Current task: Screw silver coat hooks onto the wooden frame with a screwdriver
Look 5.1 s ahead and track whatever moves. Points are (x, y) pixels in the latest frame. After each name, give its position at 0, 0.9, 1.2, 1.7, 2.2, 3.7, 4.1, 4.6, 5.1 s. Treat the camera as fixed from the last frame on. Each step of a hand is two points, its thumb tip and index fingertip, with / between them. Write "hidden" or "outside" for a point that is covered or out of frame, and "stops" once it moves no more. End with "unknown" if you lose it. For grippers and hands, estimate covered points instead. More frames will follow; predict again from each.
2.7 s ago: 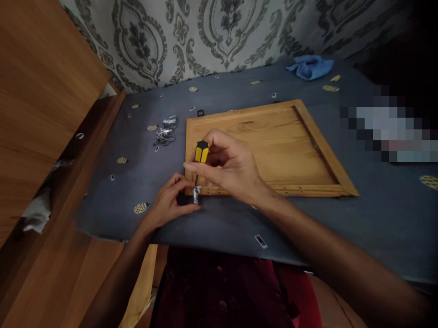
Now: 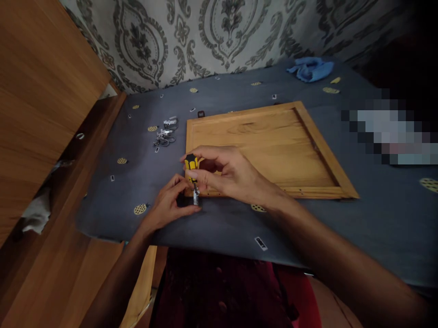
yellow and black screwdriver: (192, 169) (202, 158) (198, 163) (195, 166) (196, 168) (196, 167) (196, 173) (197, 167) (198, 165)
right hand: (183, 176)/(188, 173) (183, 160)/(210, 161) (181, 166)/(208, 165) (183, 170)/(195, 167) (180, 175)/(200, 165) (188, 173)/(188, 163) (180, 183)/(201, 175) (179, 172)/(208, 170) (180, 167)/(207, 171)

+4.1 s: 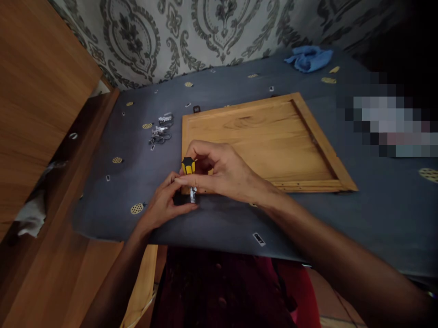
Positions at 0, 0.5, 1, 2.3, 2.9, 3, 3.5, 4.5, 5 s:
right hand: (173, 182)/(195, 173) (171, 170)/(202, 168) (173, 165)/(201, 168) (178, 173)/(184, 169) (176, 166)/(200, 166) (175, 170)/(195, 170) (176, 173)/(184, 170) (176, 169)/(197, 174) (174, 172)/(195, 174)

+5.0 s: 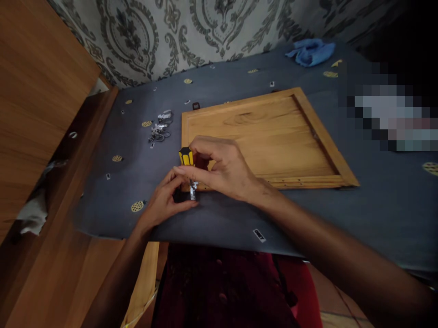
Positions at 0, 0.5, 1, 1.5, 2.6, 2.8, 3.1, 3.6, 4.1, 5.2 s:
yellow and black screwdriver: (188, 164) (182, 169) (186, 167) (190, 160) (187, 166) (188, 168) (197, 155) (189, 165) (185, 167) (188, 164)
right hand: (173, 169)/(194, 171) (173, 178)/(180, 174) (172, 171)/(200, 171) (171, 164)/(199, 167) (173, 173)/(197, 176) (167, 175)/(201, 170) (174, 157)/(205, 163) (172, 169)/(199, 170) (172, 175)/(186, 175) (173, 167)/(195, 171)

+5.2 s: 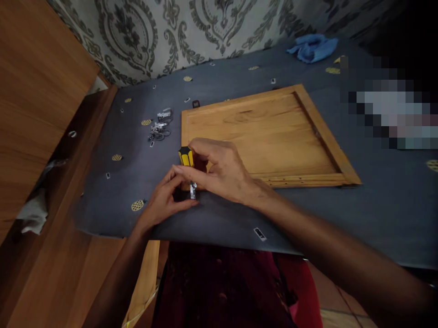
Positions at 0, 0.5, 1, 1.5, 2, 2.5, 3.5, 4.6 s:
yellow and black screwdriver: (188, 163) (186, 166) (189, 166) (189, 162) (189, 162) (186, 167) (197, 153) (185, 165)
right hand: (173, 166)/(195, 170) (173, 170)/(194, 172) (168, 168)/(199, 172) (173, 163)/(200, 170) (173, 164)/(199, 170) (168, 172)/(194, 172) (180, 152)/(209, 161) (173, 173)/(181, 169)

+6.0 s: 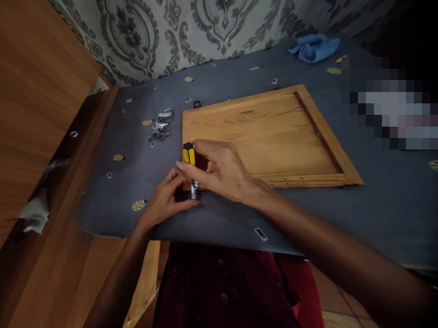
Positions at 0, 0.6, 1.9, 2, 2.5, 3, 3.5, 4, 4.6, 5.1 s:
yellow and black screwdriver: (190, 159) (187, 167) (201, 153) (203, 150) (209, 141) (206, 147) (214, 140) (219, 146) (220, 149) (221, 149)
left hand: (198, 200)/(196, 183) (199, 200)/(193, 185) (199, 199)/(195, 183) (199, 199)/(196, 182) (196, 198)/(191, 175) (172, 174)/(173, 168) (164, 170)/(166, 165) (158, 158)/(158, 156) (151, 140)/(152, 139) (149, 138)/(153, 140)
right hand: (176, 162)/(202, 169) (174, 173)/(199, 175) (187, 148)/(208, 159) (190, 145)/(211, 157) (193, 135)/(216, 150) (197, 141)/(209, 147) (205, 128)/(214, 137) (213, 138)/(218, 126) (214, 138)/(217, 135) (214, 139)/(217, 135)

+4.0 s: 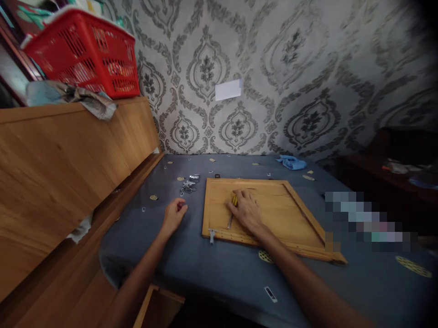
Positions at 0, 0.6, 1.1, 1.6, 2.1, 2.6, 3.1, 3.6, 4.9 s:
yellow and black screwdriver: (233, 207) (234, 210) (234, 210) (235, 210) (234, 210) (234, 210) (234, 206) (229, 198) (229, 194)
silver coat hook: hidden (189, 183) (189, 183) (189, 183) (189, 183) (188, 188) (190, 190) (195, 189) (228, 213)
left hand: (185, 204)/(185, 203) (181, 190)/(182, 190) (180, 189)/(182, 190) (180, 193)/(182, 195) (178, 191)/(180, 193) (185, 196)/(187, 194) (184, 199)/(184, 198) (186, 197)/(185, 197) (212, 216)/(213, 214)
right hand: (228, 200)/(232, 193) (229, 201)/(231, 199) (229, 201)/(231, 199) (229, 201)/(231, 199) (228, 201)/(231, 199) (228, 201)/(231, 200) (229, 201)/(235, 194) (230, 197)/(228, 191) (229, 232)/(230, 238)

